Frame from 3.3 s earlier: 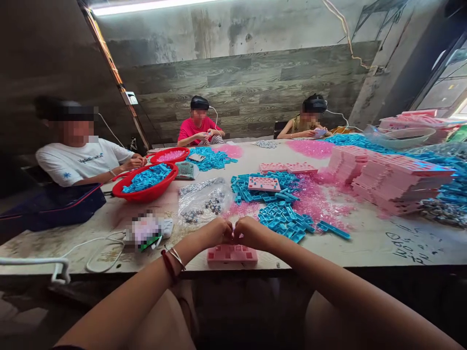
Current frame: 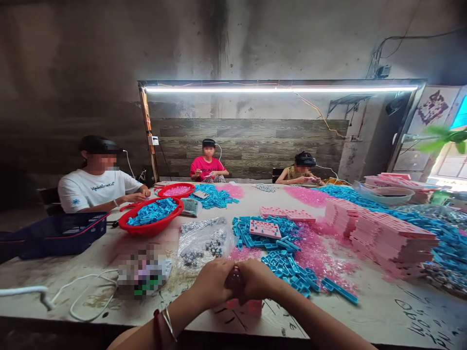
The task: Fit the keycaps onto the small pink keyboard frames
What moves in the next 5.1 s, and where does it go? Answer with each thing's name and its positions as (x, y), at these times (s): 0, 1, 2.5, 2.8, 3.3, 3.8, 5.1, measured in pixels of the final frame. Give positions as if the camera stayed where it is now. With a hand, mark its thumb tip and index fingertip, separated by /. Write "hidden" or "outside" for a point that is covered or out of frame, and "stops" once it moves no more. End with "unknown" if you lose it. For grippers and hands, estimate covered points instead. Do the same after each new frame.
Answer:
left hand: (234, 291)/(234, 278) (234, 287)/(232, 277) (215, 255)/(221, 258) (216, 260)/(221, 262) (217, 262)/(220, 262) (214, 258)/(223, 257) (246, 288)/(248, 295)
right hand: (241, 304)/(235, 281) (237, 303)/(234, 280) (255, 260)/(246, 259) (256, 259)/(244, 260) (253, 264)/(246, 263) (264, 287)/(257, 282) (263, 300)/(256, 297)

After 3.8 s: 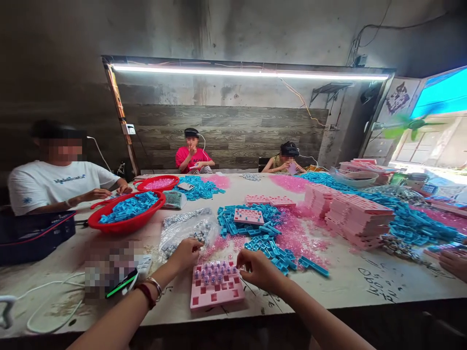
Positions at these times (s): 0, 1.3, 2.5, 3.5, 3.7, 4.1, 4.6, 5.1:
small pink keyboard frame with switches: (217, 285) (225, 281) stops
left hand: (197, 250)/(206, 247) (228, 276)/(230, 282) (223, 278)/(228, 280) (225, 277)/(229, 279) (226, 277)/(229, 280) (227, 275)/(227, 280) (226, 272)/(227, 275) (226, 272)/(226, 275)
right hand: (246, 272)/(239, 269) (244, 285)/(237, 284) stops

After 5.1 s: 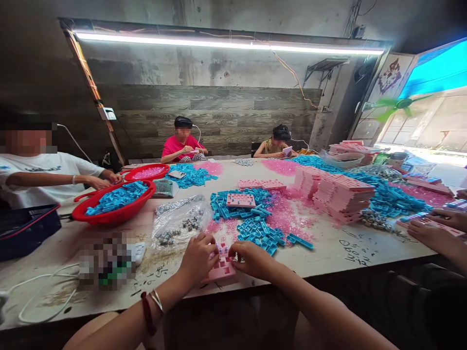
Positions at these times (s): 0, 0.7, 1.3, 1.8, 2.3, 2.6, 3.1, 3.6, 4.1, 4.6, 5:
small pink keyboard frame with switches: (220, 263) (218, 266) (216, 267) (212, 266) (210, 269) (208, 268) (204, 265) (208, 268) stops
left hand: (218, 254)/(218, 256) (218, 258)/(217, 255) (214, 258)/(213, 253) (218, 254)/(217, 255) (220, 253)/(219, 259) (221, 253)/(220, 261) (210, 239)/(214, 234) (217, 254)/(219, 257) stops
right hand: (236, 263)/(231, 260) (235, 259)/(228, 257) (221, 259)/(218, 256) (221, 259)/(215, 260) (221, 259)/(218, 259) (221, 260)/(218, 259) (221, 260)/(217, 259) (223, 260)/(217, 259) (220, 259)/(220, 261) (219, 247)/(216, 257) (219, 247)/(214, 257)

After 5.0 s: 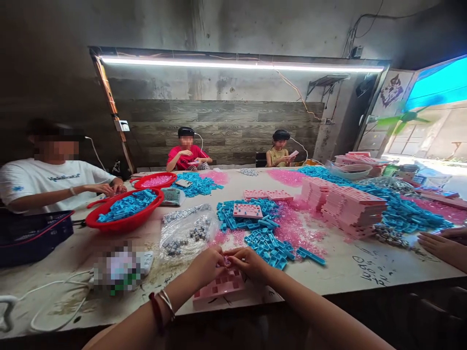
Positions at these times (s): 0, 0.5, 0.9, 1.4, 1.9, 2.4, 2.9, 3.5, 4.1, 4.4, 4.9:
small pink keyboard frame with switches: (218, 281) (219, 281) (218, 280) (218, 282) (217, 278) (224, 263) (221, 264) (221, 263) (219, 268) stops
left hand: (228, 266)/(227, 272) (230, 267)/(228, 275) (229, 268)/(227, 275) (230, 269)/(223, 277) (224, 275)/(226, 258) (220, 268)/(232, 244) (217, 267)/(230, 242) (217, 267)/(231, 245) (215, 266)/(230, 240) (217, 269)/(223, 244) (222, 257)/(221, 251)
right hand: (228, 259)/(223, 269) (229, 259)/(224, 271) (230, 260)/(224, 269) (230, 261)/(225, 269) (229, 269)/(225, 259) (226, 267)/(220, 255) (226, 271)/(220, 256) (225, 267)/(218, 257) (224, 268)/(217, 258) (219, 266)/(214, 249) (222, 261)/(218, 247)

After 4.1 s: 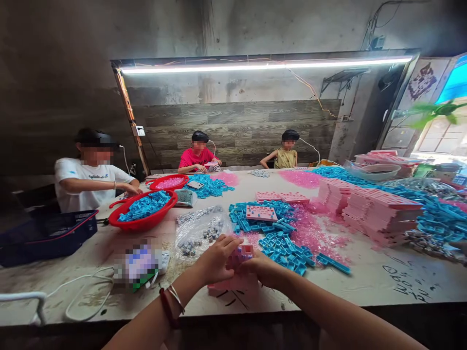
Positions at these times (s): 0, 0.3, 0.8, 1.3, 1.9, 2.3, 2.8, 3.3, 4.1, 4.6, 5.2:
small pink keyboard frame with switches: (235, 270) (233, 268) (233, 270) (233, 271) (233, 277) (231, 282) (228, 287) (226, 286) (225, 287) (233, 283) (232, 278)
left hand: (231, 268)/(246, 243) (234, 272)/(238, 246) (237, 260)/(236, 253) (240, 262)/(237, 254) (235, 263)/(241, 257) (239, 266)/(243, 257) (248, 259)/(241, 265) (249, 257)/(241, 263) (246, 257)/(242, 264) (232, 292)/(240, 267) (205, 241)/(214, 243)
right hand: (240, 270)/(232, 260) (236, 268)/(230, 251) (238, 263)/(233, 249) (239, 265)/(235, 251) (240, 263)/(236, 254) (238, 273)/(234, 268) (230, 288)/(228, 280) unknown

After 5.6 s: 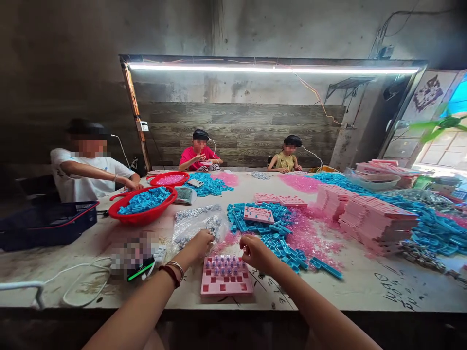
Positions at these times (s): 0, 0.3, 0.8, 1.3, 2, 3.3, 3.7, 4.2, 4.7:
left hand: (208, 244)/(211, 249) (211, 239)/(215, 243) (210, 268)/(215, 271) (210, 283)/(216, 282) (211, 280)/(215, 280) (206, 289)/(210, 292) (142, 232)/(148, 232) (138, 241)/(144, 239) (138, 247)/(140, 235)
right hand: (248, 255)/(241, 252) (235, 274)/(224, 273) (245, 278)/(235, 276) (242, 275)/(233, 275) stops

